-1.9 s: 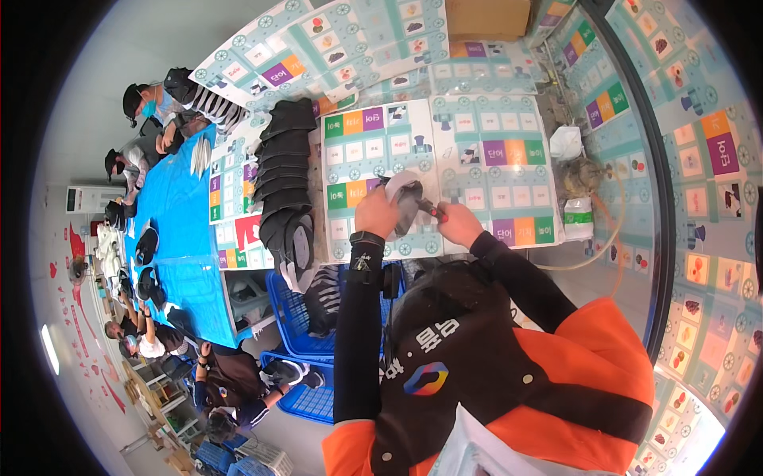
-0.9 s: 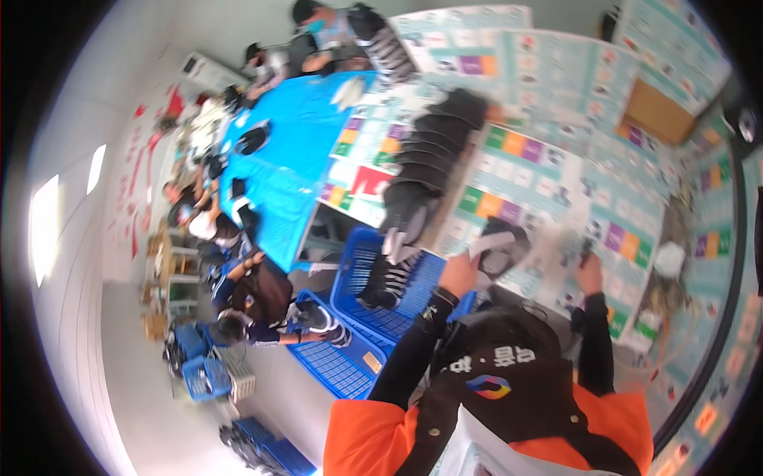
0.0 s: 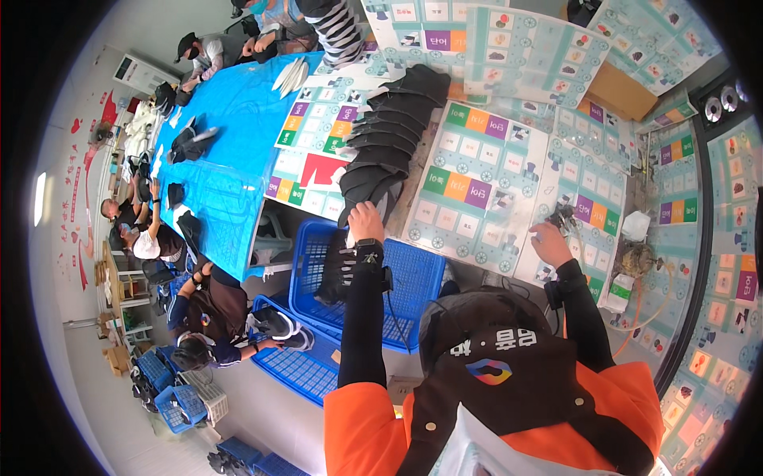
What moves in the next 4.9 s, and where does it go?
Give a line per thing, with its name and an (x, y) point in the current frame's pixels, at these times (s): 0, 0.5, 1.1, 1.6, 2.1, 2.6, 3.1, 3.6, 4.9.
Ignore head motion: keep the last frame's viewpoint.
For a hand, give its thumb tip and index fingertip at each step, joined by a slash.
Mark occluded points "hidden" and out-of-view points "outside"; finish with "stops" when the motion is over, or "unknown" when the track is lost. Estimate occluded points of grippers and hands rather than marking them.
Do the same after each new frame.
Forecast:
glue spray gun with hose: (563, 217) (563, 217) (563, 217) (563, 217) (563, 217) (563, 217) (563, 217) (563, 217) (540, 224)
black shoe upper with grey lining: (367, 186) (399, 205) (404, 210) (490, 178) (470, 243) (466, 255) (465, 260) (482, 231) (519, 208)
black shoe upper with grey lining: (372, 206) (394, 231) (403, 240) (375, 199) stops
left hand: (371, 211)/(367, 209) (370, 229)/(367, 229) (382, 236)/(380, 229) (357, 215)/(356, 202) (456, 239)/(459, 217) (445, 249)/(441, 236) (441, 231)/(435, 234) (449, 202)/(438, 181) (511, 205)/(514, 193)
right hand: (534, 238)/(533, 231) (472, 250)/(472, 236) (418, 199)/(425, 189) (527, 167)/(528, 170) (476, 204)/(474, 210) (478, 241)/(480, 238) (474, 235)/(474, 234) (503, 208)/(495, 192) (542, 235)/(537, 238)

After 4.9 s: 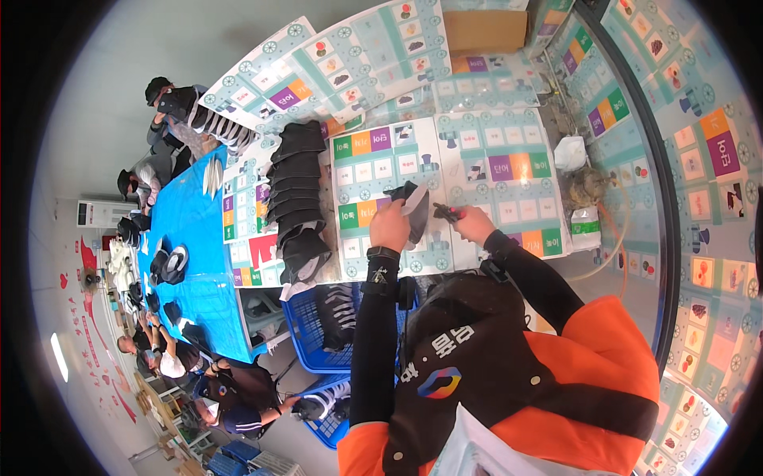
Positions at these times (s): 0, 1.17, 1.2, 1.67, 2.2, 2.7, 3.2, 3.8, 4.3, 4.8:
glue spray gun with hose: (446, 213) (438, 223) (437, 222) (439, 221) (441, 216) (437, 223) (484, 191) stops
black shoe upper with grey lining: (411, 212) (411, 212) (411, 211) (410, 213) (411, 211) (405, 211) (255, 269) (179, 270) stops
black shoe upper with grey lining: (305, 256) (305, 256) (305, 256) (305, 256) (305, 256) (305, 256) (305, 256) (302, 254) (388, 262) (403, 270)
left hand: (403, 213)/(402, 199) (397, 220)/(395, 208) (398, 220)/(396, 208) (397, 221)/(395, 208) (399, 217)/(396, 207) (390, 223)/(386, 214) (262, 309)/(263, 305) (298, 260)/(294, 250) (372, 270)/(359, 259) (368, 264)/(377, 264)
right hand: (455, 221)/(454, 226) (448, 227)/(445, 224) (449, 228)/(446, 225) (452, 232)/(449, 229) (454, 223)/(450, 220) (449, 229)/(447, 226) (493, 198)/(489, 187) (469, 225)/(467, 220) (386, 244)/(385, 237) (400, 244)/(400, 242)

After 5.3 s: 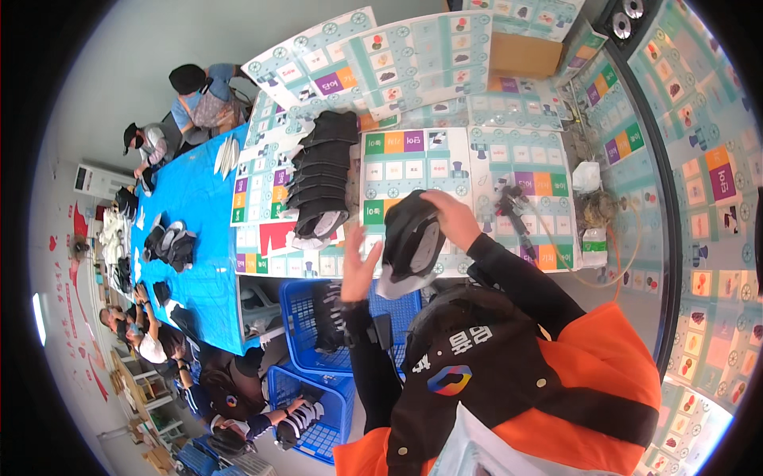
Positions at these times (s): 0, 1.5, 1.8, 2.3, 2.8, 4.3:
glue spray gun with hose: (509, 201) (464, 226) (460, 226) (458, 226) (459, 234) (454, 233)
black shoe upper with grey lining: (411, 242) (436, 216) (436, 215) (434, 218) (433, 220) (427, 219)
left hand: (377, 244)/(363, 226) (430, 220)/(420, 213) (430, 222)/(420, 212) (424, 228)/(416, 217) (423, 230)/(415, 218) (416, 228)/(408, 218)
right hand: (438, 211)/(427, 194) (473, 235)/(470, 231) (472, 234)/(469, 231) (467, 235)/(462, 231) (468, 242)/(465, 242) (464, 243)/(457, 233)

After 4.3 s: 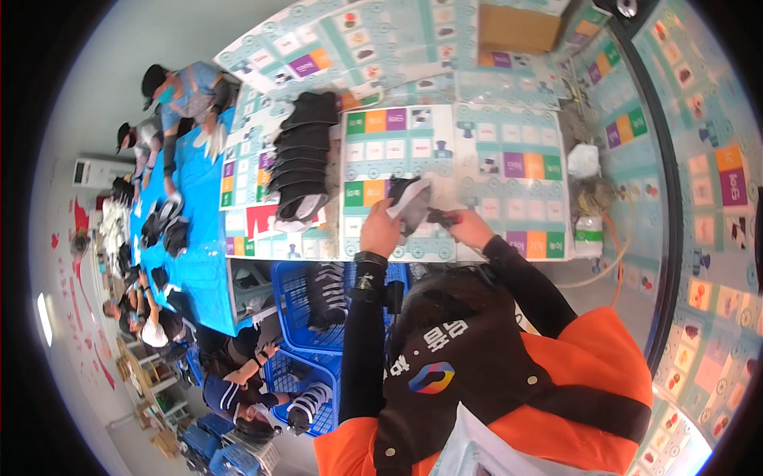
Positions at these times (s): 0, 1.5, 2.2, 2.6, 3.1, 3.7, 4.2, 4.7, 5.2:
glue spray gun with hose: (440, 218) (493, 185) (493, 185) (493, 185) (493, 185) (493, 185) (493, 185) (493, 185) (499, 178)
black shoe upper with grey lining: (302, 205) (325, 229) (382, 265) (388, 254) (390, 251) (387, 246) (371, 250) (390, 220) (411, 204)
left hand: (399, 213)/(391, 202) (315, 212)/(309, 207) (363, 241)/(362, 238) (360, 236)/(357, 229) (370, 233)/(370, 231) (356, 215)/(362, 219) (358, 218)/(355, 213) (363, 227)/(354, 217) (397, 207)/(397, 198)
right hand: (450, 229)/(445, 218) (464, 225)/(462, 214) (397, 224)/(401, 223) (398, 218)/(401, 217) (412, 204)/(413, 203) (403, 209)/(400, 208) (387, 221)/(365, 203) (449, 215)/(449, 189) (499, 198)/(505, 183)

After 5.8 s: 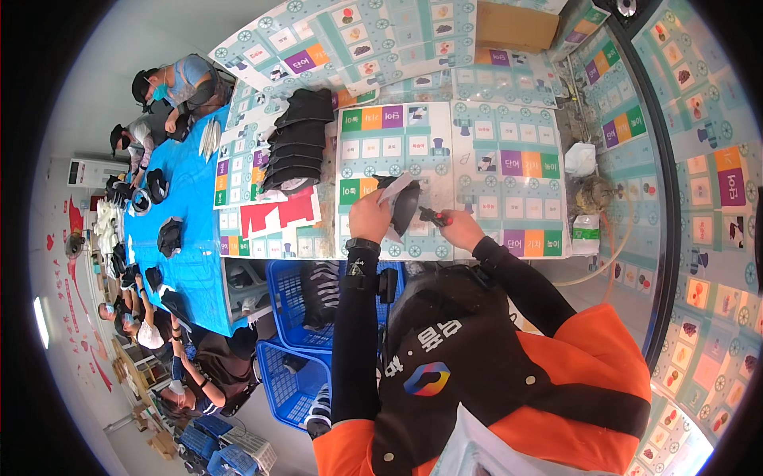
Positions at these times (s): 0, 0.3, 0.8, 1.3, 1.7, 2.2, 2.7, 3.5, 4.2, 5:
glue spray gun with hose: (433, 217) (429, 212) (425, 217) (424, 225) (427, 222) (431, 212) (420, 224) (468, 180) stops
black shoe upper with grey lining: hidden hidden hidden hidden hidden hidden hidden (276, 174) (307, 219) (358, 236)
black shoe upper with grey lining: (291, 180) (291, 180) (291, 180) (291, 180) (291, 180) (291, 180) (291, 180) (291, 180) (320, 237) (363, 270)
left hand: (388, 198)/(383, 192) (387, 204)/(385, 196) (384, 208)/(381, 199) (383, 211)/(379, 201) (384, 208)/(381, 199) (385, 206)/(381, 198) (377, 207)/(375, 204) (258, 213)/(239, 206) (292, 226)/(288, 218) (325, 271)/(320, 247)
right hand: (442, 221)/(441, 220) (440, 220)/(438, 219) (437, 222)/(434, 220) (436, 229)/(432, 227) (436, 230)/(433, 229) (439, 221)/(439, 219) (432, 232)/(429, 224) (495, 202)/(493, 191) (443, 215)/(443, 211) (383, 181)/(387, 183)

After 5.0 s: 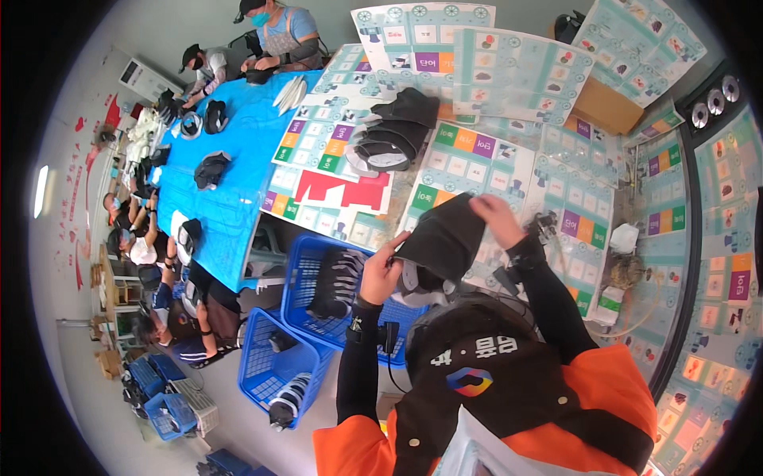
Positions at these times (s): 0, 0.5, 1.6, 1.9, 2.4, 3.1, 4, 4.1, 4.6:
glue spray gun with hose: (540, 226) (540, 226) (540, 226) (540, 226) (540, 226) (539, 228) (517, 243) (508, 251) (508, 251)
black shoe upper with grey lining: (445, 238) (479, 253) (450, 260) (447, 261) (445, 255) (479, 236) (483, 237) stops
black shoe upper with grey lining: (426, 273) (377, 210) stops
left hand: (396, 260)/(402, 235) (445, 237)/(446, 216) (429, 232)/(427, 233) (429, 227)/(431, 233) (439, 220)/(434, 222) (457, 226)/(459, 214) (464, 236)/(466, 220) stops
right hand: (479, 199)/(477, 202) (505, 207)/(496, 208) (468, 227)/(468, 231) (474, 231)/(471, 226) (463, 261)/(452, 218) (526, 248)/(535, 234) (514, 256)/(509, 250) (508, 265)/(503, 260) (508, 262)/(503, 257)

